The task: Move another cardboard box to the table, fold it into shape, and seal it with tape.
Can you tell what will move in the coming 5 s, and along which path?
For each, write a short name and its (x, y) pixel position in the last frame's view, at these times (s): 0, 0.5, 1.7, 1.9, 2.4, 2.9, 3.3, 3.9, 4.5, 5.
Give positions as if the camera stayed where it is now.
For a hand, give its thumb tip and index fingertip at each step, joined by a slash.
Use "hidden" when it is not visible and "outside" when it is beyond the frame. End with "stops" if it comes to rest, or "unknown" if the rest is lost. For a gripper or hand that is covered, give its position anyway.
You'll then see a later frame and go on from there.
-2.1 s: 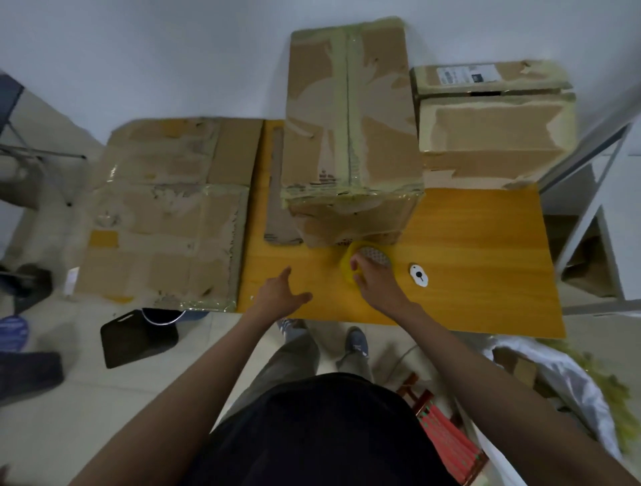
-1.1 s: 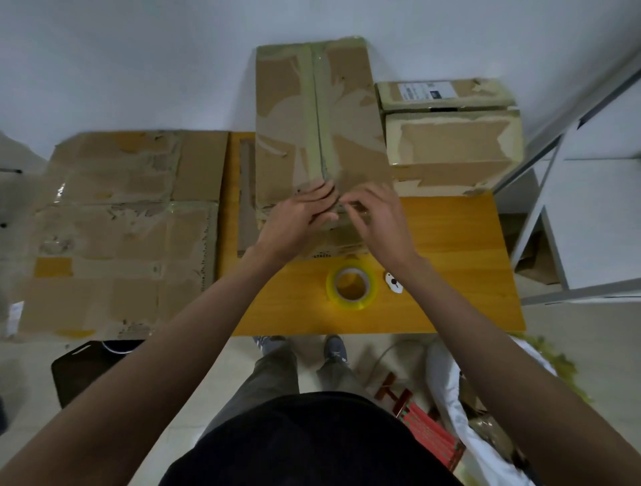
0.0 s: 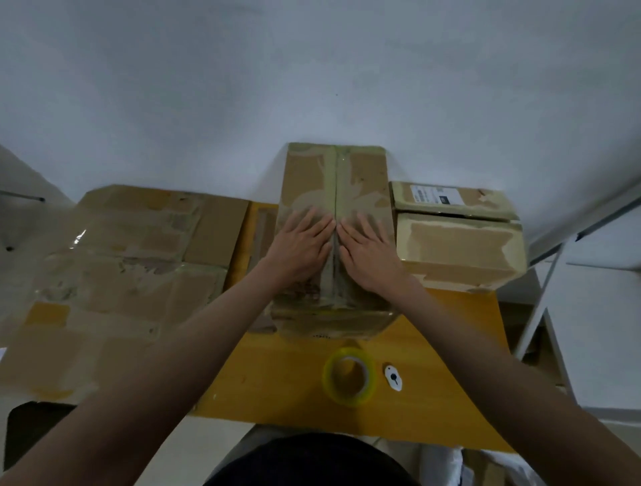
yellow tape roll: (350, 377) (350, 377) (350, 377) (350, 377) (350, 377) (350, 377) (348, 376) (365, 359) (346, 304) (338, 314)
left hand: (331, 241)/(334, 216) (334, 169)/(335, 150) (334, 218)/(332, 193) (328, 251)/(330, 221) (315, 322)/(330, 294) (313, 307)/(326, 286) (315, 308)/(326, 287) (317, 308)/(329, 288) (305, 281)/(311, 283) (296, 306)/(291, 298)
right hand: (341, 245)/(341, 223) (340, 171)/(342, 155) (336, 219)/(342, 194) (333, 257)/(339, 225) (343, 324)/(338, 304) (349, 345)/(341, 333) (353, 412)/(352, 393) (374, 394)/(371, 373) (352, 344)/(353, 330) (335, 357)/(337, 333)

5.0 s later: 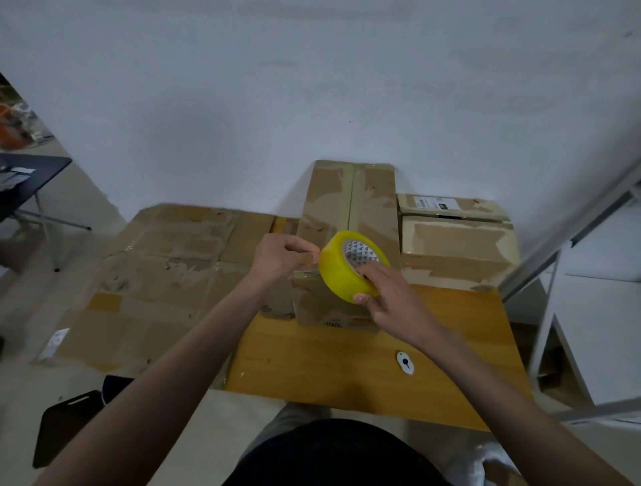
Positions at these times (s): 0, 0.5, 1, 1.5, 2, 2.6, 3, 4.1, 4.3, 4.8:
yellow tape roll: (354, 266) (352, 272) (351, 281) (354, 274) (354, 269) (340, 261) (335, 261) (328, 254) (329, 254) (342, 257)
left hand: (321, 258)/(317, 252) (313, 243)/(315, 233) (301, 246)/(305, 244) (327, 244)/(327, 250) (322, 244)/(324, 246) (291, 264)/(293, 267) (282, 265)/(284, 269) (277, 264)/(256, 251) (298, 287)/(300, 254) (308, 298)/(310, 261)
right hand: (351, 292)/(353, 276) (347, 288)/(351, 272) (351, 287)/(354, 272) (361, 282)/(356, 272) (358, 271)/(355, 260) (338, 272)/(327, 229) (327, 261)/(309, 230) (335, 259)/(342, 230) (334, 261)/(344, 231) (350, 263)/(350, 226)

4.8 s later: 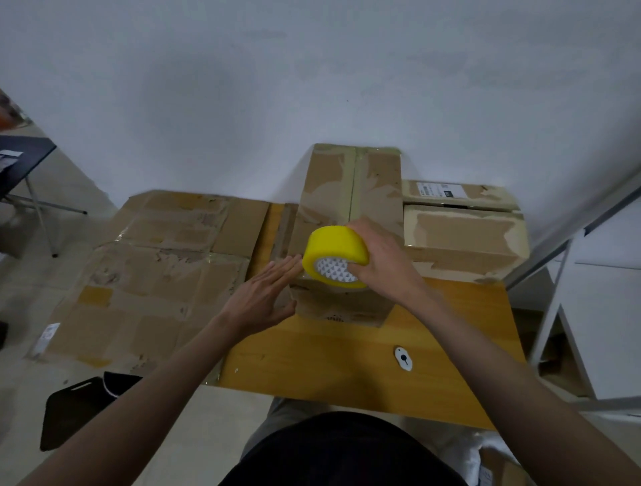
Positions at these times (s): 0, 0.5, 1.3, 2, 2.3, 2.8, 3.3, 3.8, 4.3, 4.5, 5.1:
large taped cardboard box: (349, 233) (349, 233) (336, 235) (335, 234) (332, 228) stops
yellow tape roll: (337, 257) (372, 263) (346, 266) (398, 277) (390, 274) (406, 280) (434, 295) (424, 298) (417, 301) stops
left hand: (300, 300)/(302, 260) (306, 305)/(303, 259) (309, 311)/(307, 261) (318, 318)/(322, 266) (352, 320)/(345, 265) (348, 322)/(348, 267) (348, 327)/(360, 271) (383, 322)/(383, 265) (376, 324)/(380, 266) (374, 326)/(380, 267) (370, 322)/(381, 266)
right hand: (345, 264)/(345, 224) (378, 266)/(364, 224) (356, 281)/(369, 247) (397, 275)/(407, 254) (386, 272)/(400, 249) (408, 277)/(412, 250) (443, 295)/(438, 264) (431, 302)/(430, 274) (421, 312)/(436, 294) (411, 346)/(426, 328) (414, 344)/(414, 335)

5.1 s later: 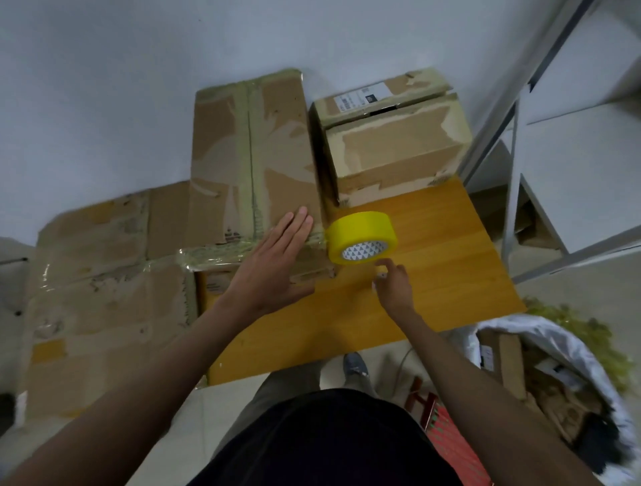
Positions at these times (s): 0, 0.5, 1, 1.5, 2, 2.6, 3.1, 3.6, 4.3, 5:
yellow tape roll: (362, 238) (360, 237) (370, 234) (367, 231) (358, 231) (354, 234) (358, 229) (377, 204) (378, 234) (368, 258)
small white oval cutter: (378, 284) (403, 247) (344, 242) (337, 240) (354, 303) (351, 295) stops
left hand: (316, 282)/(307, 218) (331, 222)/(321, 212) (350, 224)/(347, 220) (350, 224)/(342, 222) (352, 226)/(361, 227) (346, 228)/(354, 222) (318, 247)/(328, 234) (344, 209)/(337, 210) (362, 205)/(360, 206) (355, 230)/(352, 234)
right hand: (381, 276)/(378, 267) (405, 247)/(409, 237) (339, 237)/(344, 238) (333, 232)/(335, 234) (355, 304)/(359, 297) (370, 241)/(369, 206) (376, 234)/(367, 201) (379, 226)/(397, 198) (364, 263)/(397, 249) (367, 253)/(375, 235)

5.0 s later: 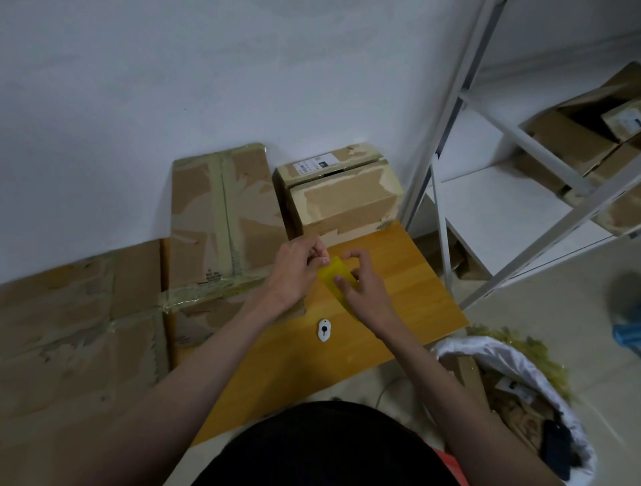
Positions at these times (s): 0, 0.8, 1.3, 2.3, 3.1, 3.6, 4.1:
yellow tape roll: (339, 280) (341, 293) (354, 305) (366, 315) stops
left hand: (326, 258)/(324, 261) (328, 263)/(326, 266) (343, 276)/(341, 273) (277, 290)/(273, 264) (235, 295)/(233, 281) (217, 296)/(214, 280) (181, 300)/(168, 281)
right hand: (338, 275)/(342, 260) (342, 287)/(344, 276) (354, 293)/(357, 284) (327, 284)/(328, 263) (248, 286)/(249, 280) (263, 283)/(264, 278) (288, 271)/(291, 258)

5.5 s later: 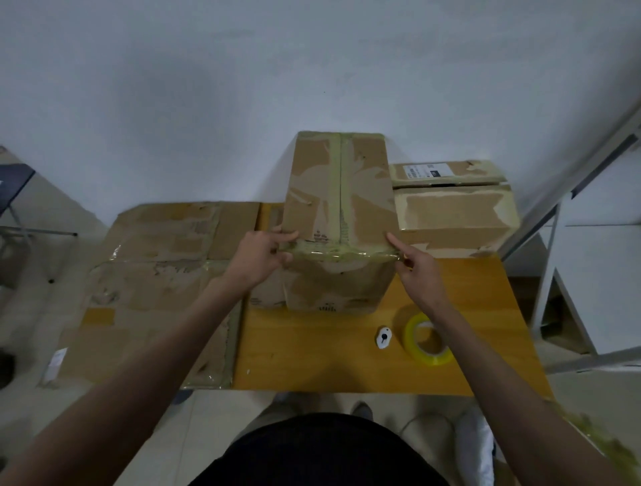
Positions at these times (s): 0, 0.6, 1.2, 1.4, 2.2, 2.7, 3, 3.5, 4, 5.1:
large taped cardboard box: (340, 220) (309, 227) (266, 244) (280, 246) (288, 239) (282, 221) (299, 260) (294, 265) (273, 263) (273, 263)
yellow tape roll: (429, 339) (429, 339) (429, 339) (429, 339) (429, 339) (429, 339) (429, 339) (429, 339) (429, 339) (463, 332)
left hand: (291, 257)/(296, 232) (240, 193)/(254, 177) (160, 248)/(186, 223) (185, 238)/(194, 218) (232, 257)/(188, 242) (205, 204)/(178, 181) (235, 252)/(206, 220) (273, 249)/(262, 206) (438, 317)/(446, 276) (435, 325)/(445, 299)
right hand: (398, 262)/(390, 232) (368, 231)/(365, 205) (232, 299)/(229, 284) (263, 273)/(258, 272) (365, 199)/(373, 190) (358, 213)/(377, 206) (371, 259)/(390, 240) (384, 263)/(399, 245) (471, 325)/(484, 296) (470, 366)/(474, 346)

